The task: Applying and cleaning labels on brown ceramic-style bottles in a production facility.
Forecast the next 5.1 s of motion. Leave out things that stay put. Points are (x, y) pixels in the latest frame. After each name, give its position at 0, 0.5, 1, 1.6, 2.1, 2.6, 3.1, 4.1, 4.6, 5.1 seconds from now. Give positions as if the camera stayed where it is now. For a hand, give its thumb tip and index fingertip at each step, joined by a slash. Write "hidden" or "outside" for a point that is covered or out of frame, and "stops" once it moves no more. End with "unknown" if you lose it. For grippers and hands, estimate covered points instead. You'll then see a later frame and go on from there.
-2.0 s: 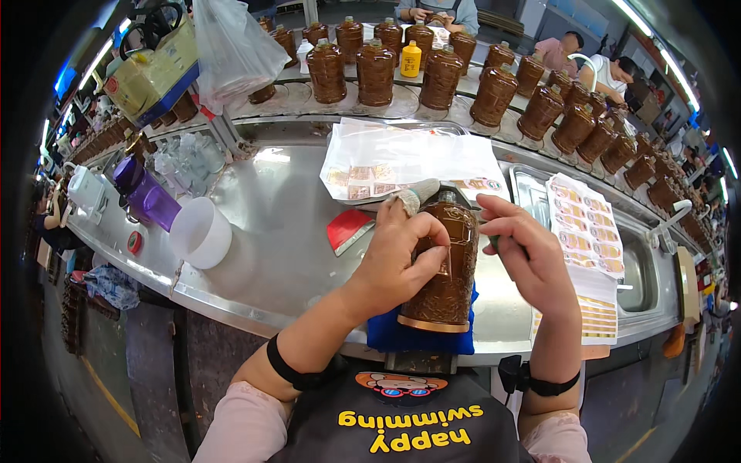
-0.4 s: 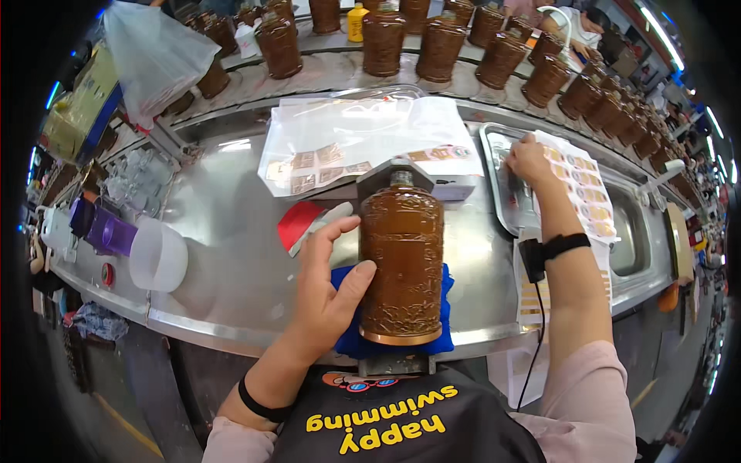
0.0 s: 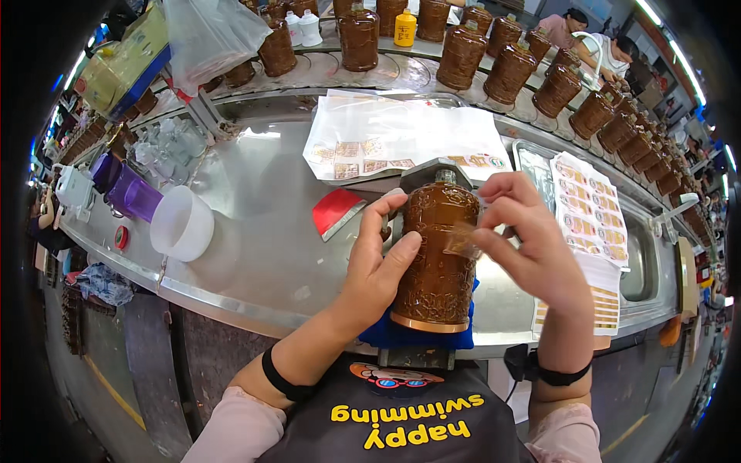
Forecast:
brown embossed bottle with gold base band: (437, 255) (437, 251) (432, 249) (428, 247) (428, 244) (426, 242) (425, 240) (421, 235) stops
square gold character label: (462, 242) (451, 247) (444, 246) (441, 243) (440, 240) (437, 235) (435, 235) (427, 227) (421, 222) (426, 228)
dark green squeegee: hidden (496, 240) (489, 242) (485, 241) (485, 237) (480, 236) (478, 235) (489, 229) (427, 268) (473, 235)
small grey-white wiping cloth: hidden hidden hidden hidden (384, 187) (383, 186) (382, 185) (421, 233) (378, 267) (409, 201)
left hand: (415, 239)/(403, 197) (437, 238)/(410, 189) (431, 237)/(407, 190) stops
right hand: (482, 235)/(493, 231) (469, 239)/(480, 236) (457, 238)/(473, 237) (453, 238)/(469, 236) (452, 236)/(469, 233) (448, 233)/(466, 229) (443, 238)/(466, 230) (474, 226)/(479, 210) (421, 282)/(415, 264) (477, 210)/(475, 211)

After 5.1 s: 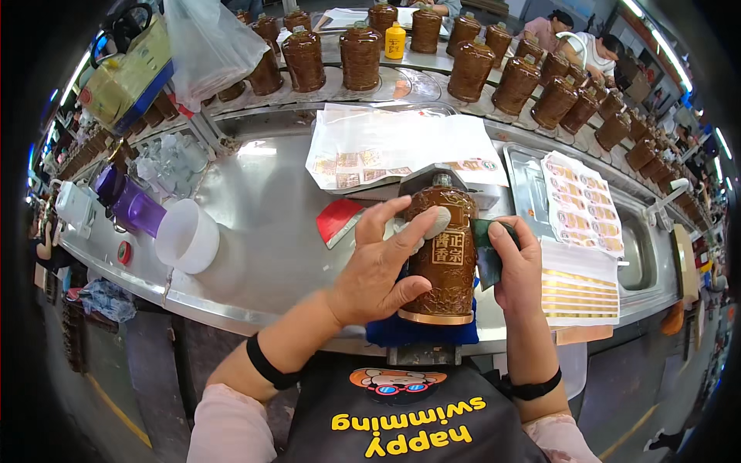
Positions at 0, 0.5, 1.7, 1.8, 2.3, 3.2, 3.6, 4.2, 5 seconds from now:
brown embossed bottle with gold base band: (440, 251) (440, 250) (430, 246) (432, 250) (410, 259) (235, 425) (284, 438) (300, 452) hidden
square gold character label: (449, 248) (446, 242) (441, 241) (443, 243) (417, 257) hidden hidden hidden hidden
small grey-white wiping cloth: (432, 221) (452, 266) hidden hidden hidden (220, 439) (281, 452) (246, 431) (176, 370)
left hand: (436, 290)/(433, 215) (448, 330)/(464, 269) (411, 168)/(434, 188) (424, 166)/(444, 190) (398, 174)/(402, 180) (237, 422)/(227, 426) (281, 437)/(279, 443) (300, 442)/(303, 451) (185, 371)/(183, 363)
right hand: (493, 225)/(490, 225) (486, 228)/(486, 226) (460, 301)/(471, 255) (489, 290)/(487, 253) (451, 307)/(468, 262) (290, 318)/(273, 319) (284, 296)/(274, 294) (267, 308)/(250, 311) (434, 27)/(443, 25)

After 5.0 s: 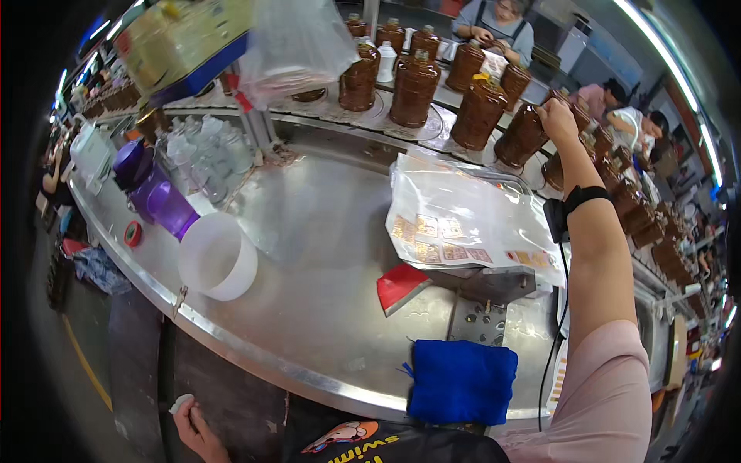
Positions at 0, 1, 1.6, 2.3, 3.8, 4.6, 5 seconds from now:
brown embossed bottle: (524, 134) (494, 347) (501, 343) (500, 338) (510, 342) (489, 327) (497, 329)
long gold character label with round emblem: hidden hidden hidden (528, 245) (586, 263) (586, 282) (513, 321)
dark green squeegee: hidden hidden hidden hidden hidden (621, 284) (548, 298)
small grey-white wiping cloth: (182, 404) hidden hidden hidden (522, 244) (488, 269) (470, 281)
left hand: (192, 407)/(190, 398) (508, 309)/(516, 310) (505, 308)/(508, 298) (503, 303)/(503, 293) (532, 296)/(538, 270) (494, 318)/(472, 270) (508, 345)/(474, 272)
right hand: (543, 108)/(550, 108) (544, 305)/(523, 294) (542, 248)/(543, 257) (541, 241)/(541, 250) (595, 242)/(599, 241) (597, 277)/(603, 277) (527, 292)/(532, 292)

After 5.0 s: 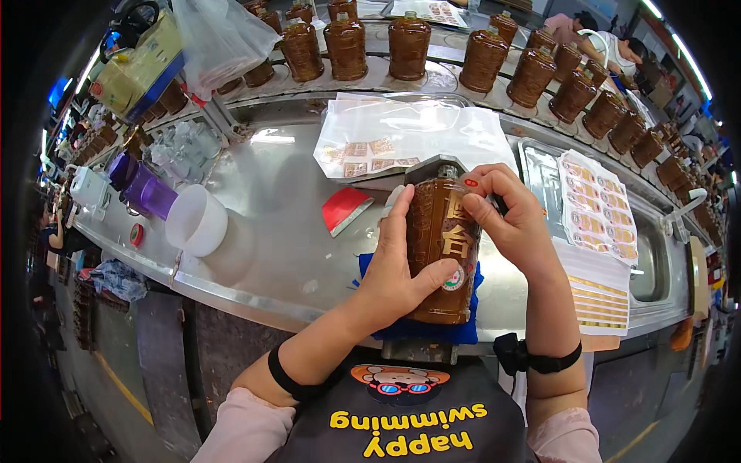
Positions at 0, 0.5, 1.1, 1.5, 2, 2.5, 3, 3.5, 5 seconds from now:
brown embossed bottle: (441, 250) (439, 247) (435, 243) (434, 240) (429, 238) (430, 238) (429, 235) (422, 232) (422, 228)
long gold character label with round emblem: (459, 237) (452, 241) (447, 238) (444, 234) (440, 230) (439, 231) (438, 229) (432, 224) (428, 220)
dark green squeegee: (497, 205) (492, 207) (486, 203) (482, 200) (478, 198) (476, 196) (475, 195) (467, 192) hidden
left hand: (454, 266)/(406, 192) (447, 276)/(402, 196) (445, 265)/(399, 191) (442, 260)/(397, 191) (438, 254)/(396, 187) (440, 255)/(395, 189) (436, 252)/(393, 190) (424, 221)/(392, 180) (431, 230)/(386, 179)

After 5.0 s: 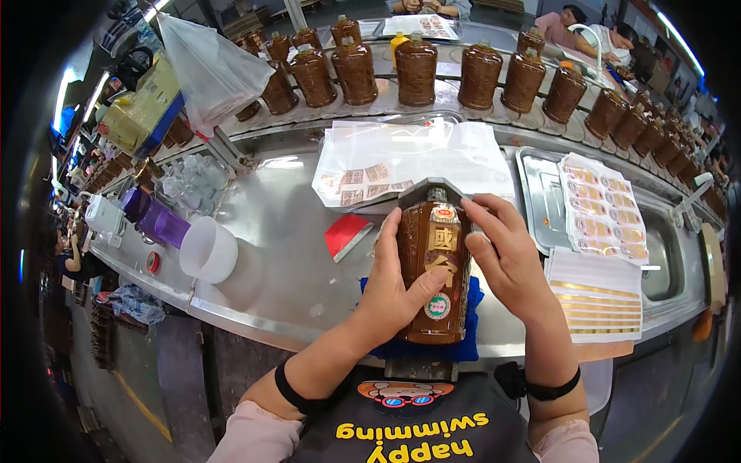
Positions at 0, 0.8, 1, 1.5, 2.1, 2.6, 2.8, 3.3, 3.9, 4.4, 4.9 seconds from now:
dark green squeegee: hidden (483, 208) (481, 208) (477, 210) (477, 211) (477, 207) (482, 205) (493, 244) (489, 235) (484, 210) (487, 202)
small grey-white wiping cloth: hidden hidden hidden hidden (448, 294) (436, 280) (437, 255) hidden hidden hidden hidden
left hand: (443, 272)/(396, 216) (442, 277)/(395, 218) (444, 276)/(394, 217) (431, 271)/(393, 216) (449, 341)/(466, 304) (439, 335)/(453, 283) (443, 312)/(452, 256) (426, 234)/(418, 200) (428, 215)/(423, 200) (418, 214)/(422, 202) (440, 239)/(419, 202)
right hand: (469, 240)/(469, 208) (456, 208)/(464, 205) (454, 207)/(462, 204) (450, 208)/(459, 204) (452, 211)/(461, 206) (450, 210)/(461, 206) (454, 211)/(462, 203) (461, 272)/(462, 230) (456, 267)/(457, 223) (459, 211)/(461, 197) (457, 203)/(465, 198)

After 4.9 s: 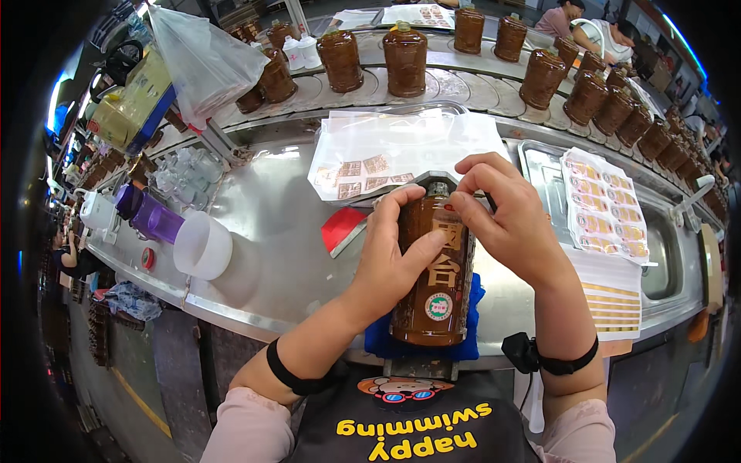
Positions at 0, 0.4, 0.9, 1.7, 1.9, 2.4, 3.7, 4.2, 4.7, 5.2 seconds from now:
brown embossed bottle: (433, 269) (431, 269) (433, 269) (436, 269) (434, 273) (437, 268) (440, 279) (436, 277) (436, 277) (439, 234)
dark green squeegee: (489, 203) (490, 223) (491, 246) (496, 241) (517, 225) (472, 192) (487, 188) (494, 188) (509, 195) (484, 172)
small grey-white wiping cloth: hidden hidden hidden (406, 190) (434, 231) (437, 225) (439, 212) (430, 205) (458, 207) hidden
left hand: (440, 239)/(418, 199) (434, 229)/(423, 201) (430, 233)/(420, 198) (441, 252)/(423, 202) (451, 291)/(447, 240) (454, 281)/(455, 237) (454, 252)/(459, 215) (445, 240)/(446, 198) (467, 242)/(463, 220) (447, 239)/(447, 205)
right hand: (458, 202)/(466, 198) (471, 248)/(468, 212) (455, 276)/(457, 236) (468, 271)/(473, 228) (495, 228)/(502, 197) (455, 180)/(453, 176) (481, 168)/(480, 161) (488, 174)/(485, 171) (507, 175)/(503, 172) (488, 160)/(485, 156)

